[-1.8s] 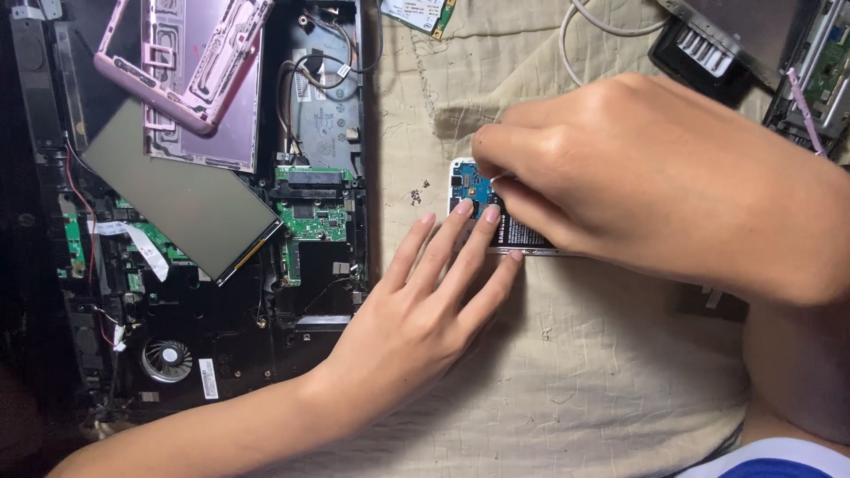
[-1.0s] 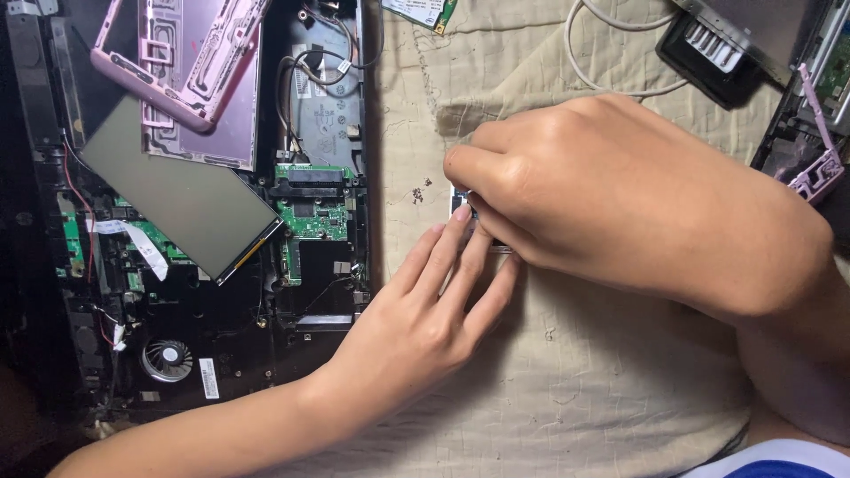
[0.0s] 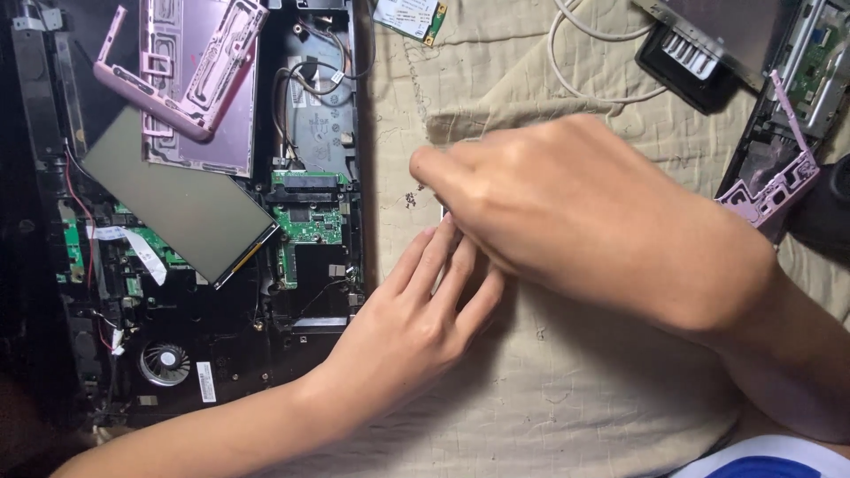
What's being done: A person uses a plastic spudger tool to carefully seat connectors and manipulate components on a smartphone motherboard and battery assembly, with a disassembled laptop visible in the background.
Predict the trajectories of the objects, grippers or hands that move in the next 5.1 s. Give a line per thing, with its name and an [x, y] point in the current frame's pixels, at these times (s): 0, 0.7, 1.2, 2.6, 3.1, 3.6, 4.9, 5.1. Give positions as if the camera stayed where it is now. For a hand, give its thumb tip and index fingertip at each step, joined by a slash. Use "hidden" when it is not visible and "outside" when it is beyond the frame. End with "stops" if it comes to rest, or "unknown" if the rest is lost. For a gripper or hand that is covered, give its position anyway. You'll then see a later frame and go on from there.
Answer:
right hand: [470, 193]/[478, 203] [450, 200]/[487, 186] [472, 206]/[484, 196] [478, 220]/[480, 218] [493, 211]/[491, 212] [481, 232]/[466, 214] [479, 226]/[467, 212] [483, 234]/[474, 212]

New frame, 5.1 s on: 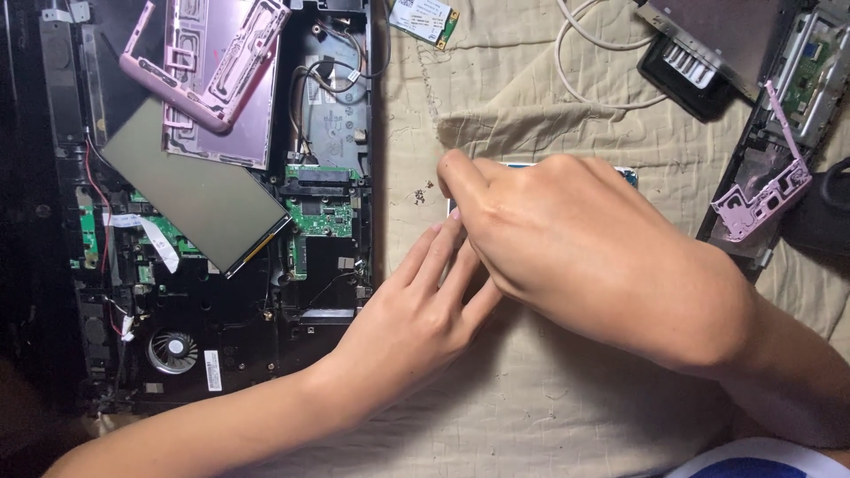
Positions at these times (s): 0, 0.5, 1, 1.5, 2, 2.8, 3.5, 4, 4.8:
right hand: [489, 230]/[481, 208] [494, 218]/[488, 209] [453, 171]/[475, 170] [465, 194]/[447, 169] [491, 212]/[483, 197] [488, 219]/[481, 196] [484, 222]/[482, 216] [507, 215]/[489, 215] [495, 231]/[483, 215]

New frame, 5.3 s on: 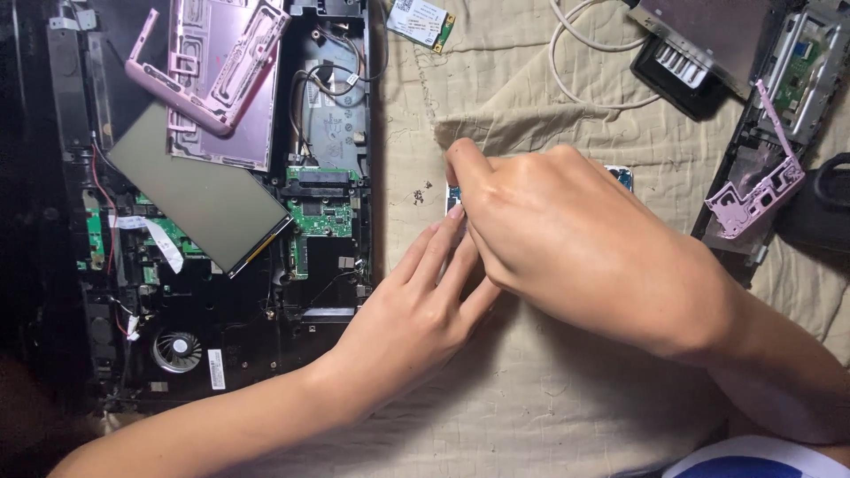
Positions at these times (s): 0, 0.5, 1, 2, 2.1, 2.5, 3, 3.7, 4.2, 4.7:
white precision screwdriver: hidden [557, 155] [643, 171] hidden hidden hidden hidden hidden hidden hidden
left hand: [467, 289]/[500, 258] [478, 291]/[507, 250] [475, 289]/[510, 246] [479, 289]/[517, 248] [481, 288]/[518, 247] [484, 291]/[518, 247] [486, 293]/[519, 249] [484, 291]/[520, 246] [484, 294]/[517, 249] [492, 286]/[505, 253]
right hand: [488, 206]/[476, 193] [516, 170]/[522, 158] [616, 162]/[618, 145] [616, 423]/[700, 434] [612, 419]/[703, 437] [598, 408]/[665, 431] [603, 412]/[679, 417] [595, 420]/[672, 409] [625, 439]/[681, 410] [544, 404]/[612, 386]

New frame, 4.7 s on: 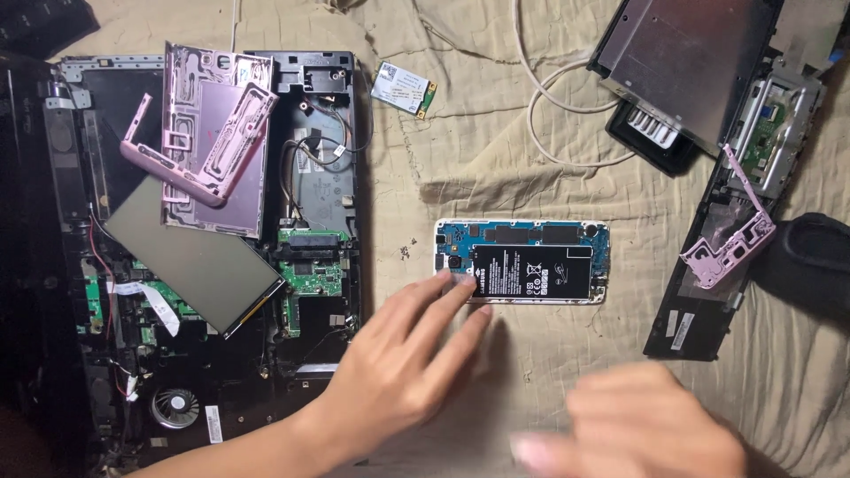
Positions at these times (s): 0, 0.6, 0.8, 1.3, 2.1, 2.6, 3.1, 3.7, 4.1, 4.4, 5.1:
white precision screwdriver: hidden [537, 387] [536, 389] [534, 392] [554, 447] [549, 468] [560, 427] [568, 402] [597, 345] [596, 343] [582, 344]
left hand: [473, 340]/[484, 310] [455, 358]/[462, 332] [461, 357]/[463, 330] [458, 347]/[464, 323] [455, 351]/[451, 319] [446, 346]/[443, 309] [451, 331]/[452, 313] [453, 338]/[451, 325] [453, 329]/[447, 324] [454, 344]/[460, 330] [459, 339]/[465, 325]
right hand: [525, 453]/[587, 437] [512, 383]/[483, 339] [506, 385]/[482, 339] [506, 389]/[478, 342] outside/[461, 334] outside/[451, 346] [533, 442]/[493, 275] [548, 402]/[525, 234] [585, 340]/[582, 178] [581, 336]/[584, 175] [564, 342]/[570, 183]

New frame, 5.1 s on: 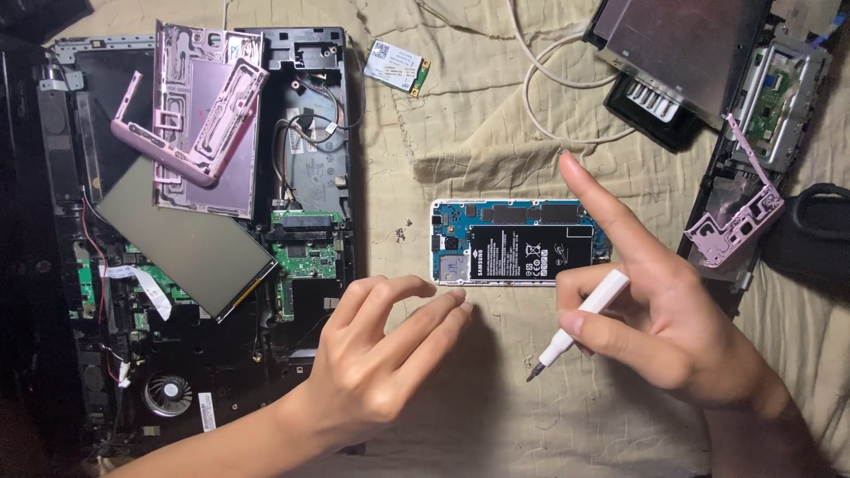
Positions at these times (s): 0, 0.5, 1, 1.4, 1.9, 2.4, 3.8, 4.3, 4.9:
white precision screwdriver: [580, 321] [576, 319] [575, 317] [572, 314] [571, 312] [571, 304] [564, 301] [565, 294] [578, 258]
left hand: [455, 319]/[460, 307] [464, 346]/[465, 331] [464, 332]/[468, 311] [474, 349]/[468, 336] [472, 350]/[471, 328] [472, 345]/[472, 323] [470, 341]/[469, 321] [470, 336]/[459, 322] outside/[447, 460]
right hand: [561, 319]/[565, 158] [554, 316]/[564, 158] [552, 317]/[565, 158] [551, 314]/[568, 156] [547, 312]/[564, 157] [548, 303]/[570, 148] [542, 302]/[560, 154] [542, 294]/[560, 148] [556, 240]/[557, 181]

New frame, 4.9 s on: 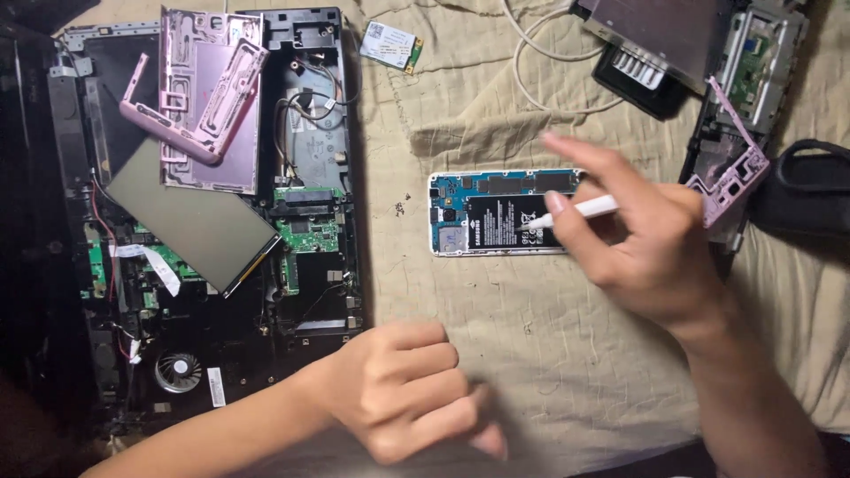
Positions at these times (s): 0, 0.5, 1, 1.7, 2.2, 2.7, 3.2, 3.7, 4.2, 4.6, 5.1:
white precision screwdriver: [574, 214] [547, 185] hidden hidden hidden hidden hidden hidden hidden hidden hidden
left hand: [505, 434]/[456, 406] [443, 281]/[480, 248] [426, 290]/[477, 229] [471, 296]/[472, 226] [467, 294]/[471, 227] [469, 294]/[469, 228] [472, 296]/[470, 228] [470, 294]/[469, 227] [461, 289]/[470, 228] stops
right hand: [552, 199]/[550, 141] [535, 177]/[521, 142] [457, 159]/[489, 155] [453, 168]/[484, 167] [455, 166]/[482, 161] [451, 165]/[484, 165] [449, 164]/[484, 169] [473, 171]/[425, 137] [466, 172]/[417, 128] [470, 176]/[411, 126] [453, 172]/[420, 141]

